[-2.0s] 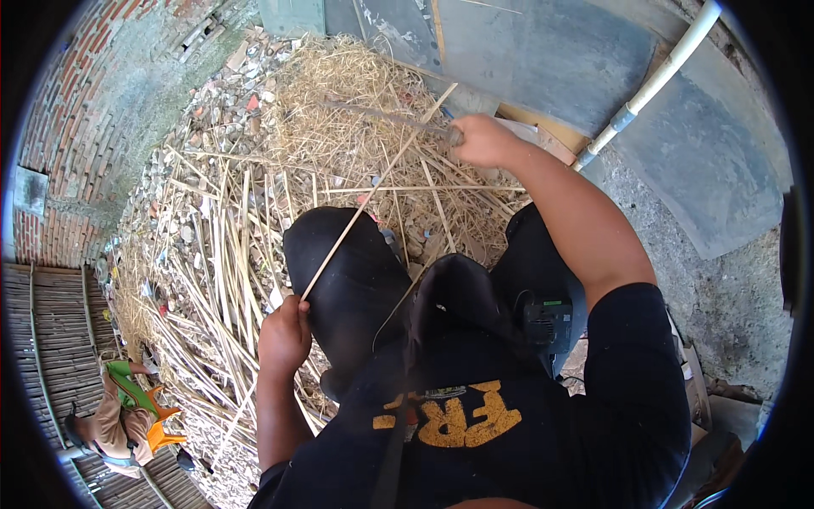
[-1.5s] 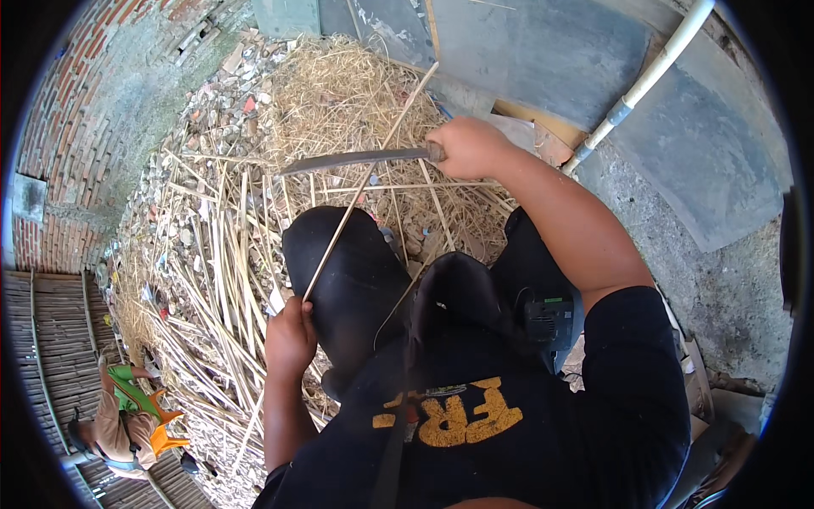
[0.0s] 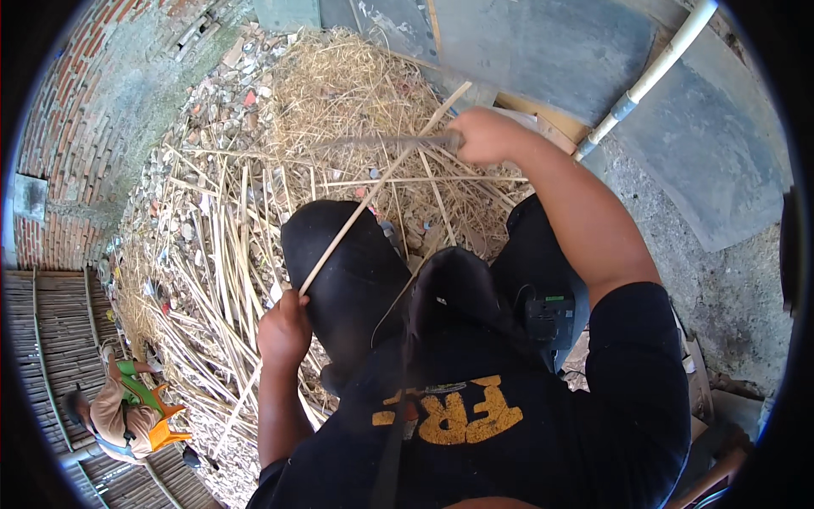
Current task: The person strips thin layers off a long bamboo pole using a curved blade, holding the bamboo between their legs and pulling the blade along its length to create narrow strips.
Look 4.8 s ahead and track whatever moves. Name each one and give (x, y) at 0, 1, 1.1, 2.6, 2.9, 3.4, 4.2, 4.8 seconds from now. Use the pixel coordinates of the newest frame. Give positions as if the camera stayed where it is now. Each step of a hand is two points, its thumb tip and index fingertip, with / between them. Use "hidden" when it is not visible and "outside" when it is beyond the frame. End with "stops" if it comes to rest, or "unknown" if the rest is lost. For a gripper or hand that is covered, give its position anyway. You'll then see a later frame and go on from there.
curved machete with wooden handle: (392, 140) (392, 123) (389, 122) (383, 118) (395, 103) (390, 105) (473, 61) (369, 125)
left hand: (303, 297)/(295, 303) (302, 292)/(299, 299) (301, 291)/(299, 301) (296, 284)/(296, 302) (298, 283)/(296, 300) (300, 285)/(298, 302) (295, 295)/(295, 313) (304, 300)/(309, 316)
right hand: (471, 145)/(466, 141) (472, 140)/(467, 130) (471, 140)/(466, 129) (463, 136)/(458, 128) (464, 132)/(458, 122) (469, 128)/(464, 120) (502, 100)/(502, 90) (452, 137)/(448, 125)

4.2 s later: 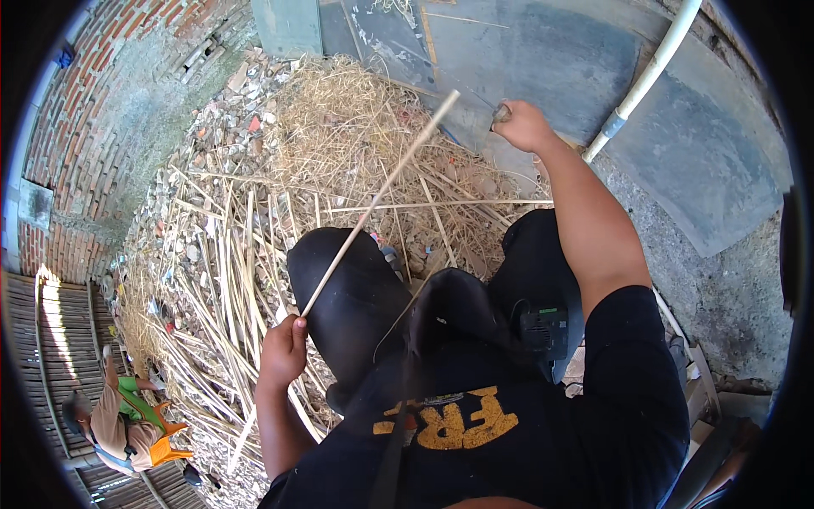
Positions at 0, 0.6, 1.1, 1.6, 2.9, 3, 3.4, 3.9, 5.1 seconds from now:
curved machete with wooden handle: (467, 89) (370, 155) (405, 123) (402, 124) (409, 117) (394, 146) (398, 141) (435, 71) (368, 166)
right hand: (495, 125)/(495, 116) (448, 164)/(444, 152) (458, 158)/(452, 143) (462, 153)/(456, 142) (477, 144)/(472, 134) (473, 149)/(469, 137) (480, 145)/(470, 137) (484, 121)/(487, 113) (443, 177)/(441, 168)

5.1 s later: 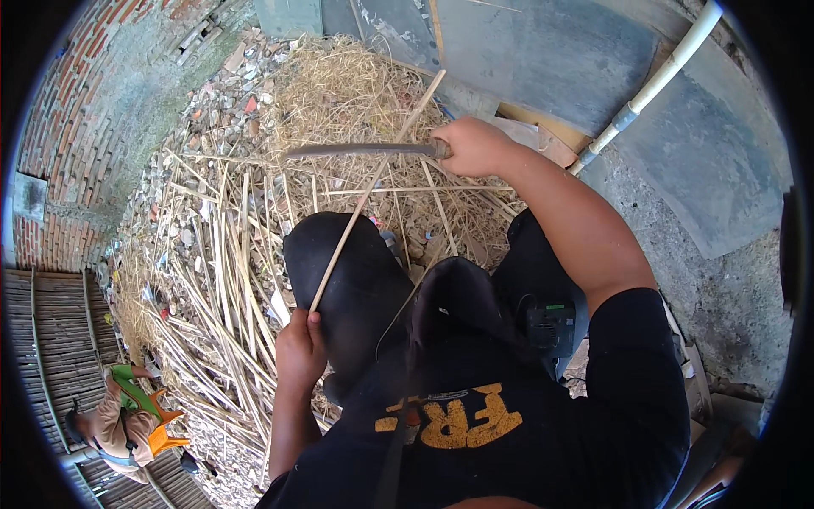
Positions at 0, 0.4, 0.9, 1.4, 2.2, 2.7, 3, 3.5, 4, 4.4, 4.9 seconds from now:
long thin bamboo strip: (340, 248) (341, 248) (340, 246) (337, 240) (338, 242) (336, 241) (339, 239) (342, 243) (346, 240) (348, 238) (362, 198)
curved machete with wooden handle: (369, 148) (374, 142) (373, 151) (403, 92) (398, 110) (416, 80) (409, 81) (370, 82) (395, 58) (424, 29) (361, 155)
left hand: (313, 312)/(309, 326) (313, 309)/(308, 323) (311, 307)/(309, 320) (309, 305)/(307, 321) (308, 304)/(305, 319) (306, 305)/(304, 321) (308, 308)/(308, 325) (311, 307)/(305, 325) (319, 338)/(300, 327) (293, 369)/(285, 371) (315, 332)/(313, 347)
right hand: (448, 161)/(446, 152) (457, 156)/(452, 151) (454, 151)/(448, 138) (462, 136)/(459, 133) (460, 139)/(458, 135) (474, 118)/(469, 110) (474, 119)/(471, 102) (425, 145)/(421, 130) (428, 141)/(417, 128) (443, 114)/(434, 99) (444, 149)/(444, 138)

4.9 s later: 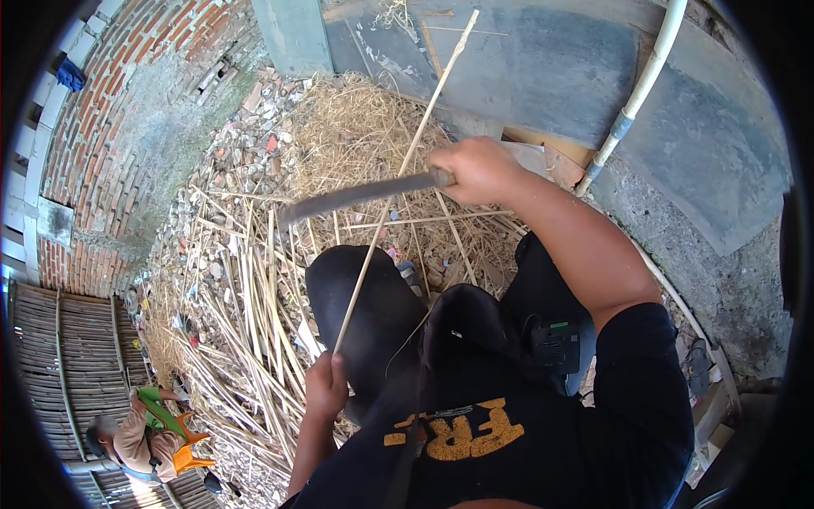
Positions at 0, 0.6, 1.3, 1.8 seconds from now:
long thin bamboo strip: (378, 232) (373, 241) (385, 253) (389, 248)
curved machete with wooden handle: (371, 192) (398, 140) (383, 203) (381, 180)
right hand: (447, 180)/(446, 170) (457, 173)/(456, 164) (462, 192)/(457, 188) (460, 190)/(459, 181)

